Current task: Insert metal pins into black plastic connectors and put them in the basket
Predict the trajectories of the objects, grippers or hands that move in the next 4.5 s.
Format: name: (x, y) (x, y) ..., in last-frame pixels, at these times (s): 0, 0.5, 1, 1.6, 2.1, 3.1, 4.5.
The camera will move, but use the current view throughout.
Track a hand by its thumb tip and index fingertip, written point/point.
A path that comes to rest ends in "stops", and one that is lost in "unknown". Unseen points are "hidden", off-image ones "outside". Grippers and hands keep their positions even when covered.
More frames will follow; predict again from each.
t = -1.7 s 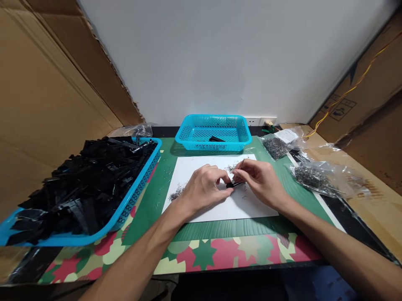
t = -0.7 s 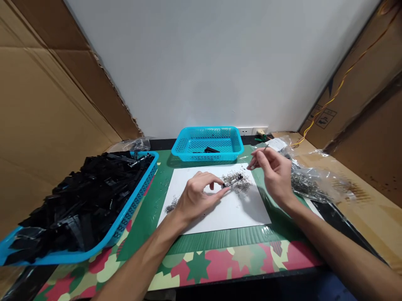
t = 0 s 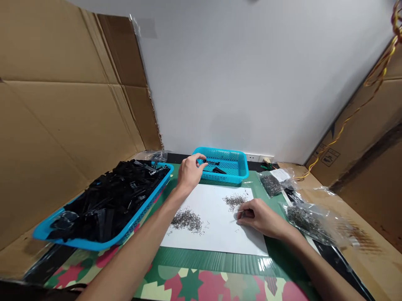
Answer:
black plastic connector: (205, 161) (209, 167) (210, 171) stops
black plastic connector: hidden hidden hidden (135, 179) (145, 152) (226, 203) (227, 210)
thin metal pin: (236, 220) (239, 210) (237, 213) (237, 211) (236, 211) (235, 203) (237, 207)
left hand: (207, 163)/(207, 160) (207, 166)/(208, 165) (167, 178)/(165, 176) (146, 177)/(142, 178) (152, 149)/(151, 148) (236, 207)/(236, 207) (230, 218)/(233, 201)
right hand: (239, 222)/(240, 223) (239, 210)/(242, 214) (241, 214)/(237, 217) (240, 210)/(241, 215) (237, 213)/(236, 210) (237, 206)/(237, 204) (237, 208)/(240, 211)

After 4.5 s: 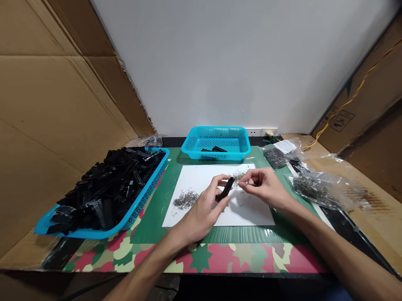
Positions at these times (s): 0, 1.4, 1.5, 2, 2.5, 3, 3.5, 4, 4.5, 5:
black plastic connector: (226, 189) (226, 208) (226, 208) (227, 207) (228, 206) (227, 205) (188, 186) (190, 187) (196, 187) (205, 193)
thin metal pin: (237, 185) (235, 201) (236, 200) (243, 178) (235, 186) (233, 187) (214, 196) (213, 198) (214, 198) hidden
left hand: (230, 196)/(232, 179) (231, 217)/(232, 217) (230, 216)/(232, 216) (230, 217)/(230, 210) (231, 217)/(230, 213) (230, 214)/(231, 211) (192, 197)/(193, 192) (193, 197)/(202, 195) (198, 197)/(207, 196) (208, 202)/(216, 202)
right hand: (237, 186)/(240, 189) (237, 202)/(235, 206) (237, 200)/(233, 204) (236, 185)/(237, 185) (229, 190)/(237, 192) (230, 190)/(236, 192) (219, 197)/(216, 198) (215, 202)/(212, 205) (218, 204)/(215, 204) (210, 201)/(212, 203)

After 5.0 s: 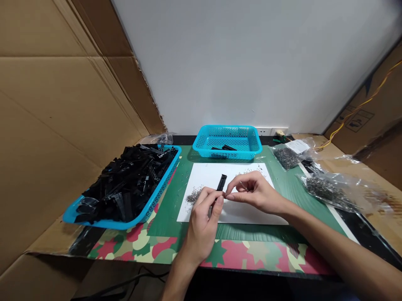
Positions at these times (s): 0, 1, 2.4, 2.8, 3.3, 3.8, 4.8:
black plastic connector: (219, 188) (220, 191) (222, 190) (222, 190) (226, 192) (228, 198) (226, 186)
left hand: (222, 197)/(229, 198) (225, 199)/(228, 205) (221, 203)/(216, 185) (221, 202)/(216, 184) (225, 203)/(225, 187) (220, 199)/(230, 193) (221, 201)/(221, 195)
right hand: (227, 196)/(227, 198) (226, 199)/(226, 200) (233, 206)/(234, 216) (233, 204)/(237, 216) (233, 210)/(235, 218) (231, 202)/(226, 204) (227, 199)/(233, 205)

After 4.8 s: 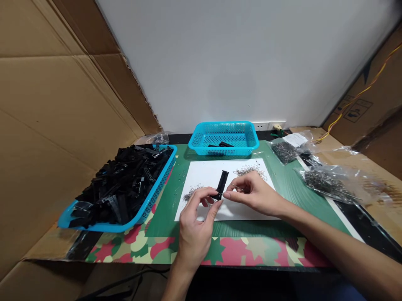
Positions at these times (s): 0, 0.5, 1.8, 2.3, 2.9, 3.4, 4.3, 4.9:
black plastic connector: (222, 184) (221, 184) (218, 190) (222, 187) (224, 188) (221, 193) (225, 193) (232, 204)
left hand: (217, 200)/(217, 194) (217, 200)/(220, 195) (219, 201)/(224, 201) (217, 201)/(216, 200) (215, 203)/(217, 204) (214, 205)/(218, 197) (217, 206)/(218, 199) (228, 209)/(229, 203)
right hand: (223, 197)/(230, 203) (222, 201)/(226, 205) (226, 200)/(225, 201) (236, 202)/(233, 209) (236, 205)/(231, 211) (230, 209)/(228, 213) (228, 205)/(224, 203) (234, 193)/(230, 199)

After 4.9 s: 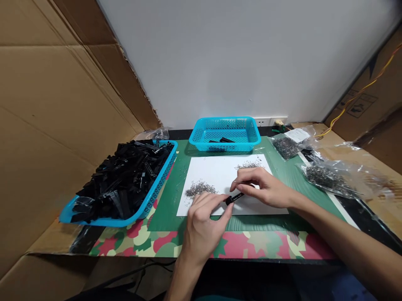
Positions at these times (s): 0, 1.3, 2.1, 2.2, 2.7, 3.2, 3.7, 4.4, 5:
black plastic connector: (234, 198) (231, 204) (236, 190) (236, 190) (226, 150) (214, 136) (215, 140) stops
thin metal pin: hidden (230, 187) (268, 142) (267, 142) (247, 174) (245, 191) (246, 184) (241, 190) (235, 189)
left hand: (230, 203)/(231, 197) (229, 208)/(229, 215) (227, 200)/(230, 197) (226, 201)/(230, 197) (220, 157)/(219, 153) (211, 137)/(211, 133) (223, 163)/(224, 171) (236, 194)/(237, 200) (227, 188)/(229, 193)
right hand: (236, 188)/(232, 194) (228, 196)/(231, 205) (262, 146)/(255, 143) (262, 146)/(255, 142) (250, 176)/(252, 184) (254, 195)/(254, 196) (243, 193)/(243, 189) (235, 199)/(238, 194) (235, 190)/(236, 194)

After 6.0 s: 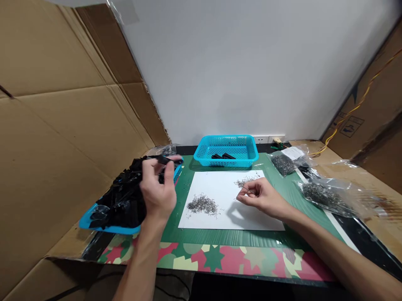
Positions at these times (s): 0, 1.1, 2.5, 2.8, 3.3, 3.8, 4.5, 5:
black plastic connector: (167, 161) (233, 221) (232, 223) (232, 221) (230, 223) (222, 219) (238, 215) (200, 201)
thin metal pin: (242, 195) (241, 202) (236, 197) (243, 189) (241, 195) (229, 197) (225, 197) (222, 197)
left hand: (172, 164)/(170, 165) (227, 228)/(239, 214) (233, 226)/(238, 217) (233, 227)/(238, 218) (234, 223)/(238, 215) (227, 219)/(230, 208) (238, 232)/(252, 213) (201, 214)/(208, 211)
right hand: (237, 198)/(241, 203) (244, 212)/(247, 216) (240, 194)/(234, 197) (235, 197)/(239, 201) (235, 201)/(239, 205) (236, 200)/(235, 204) (225, 229)/(228, 231) (226, 207)/(222, 205)

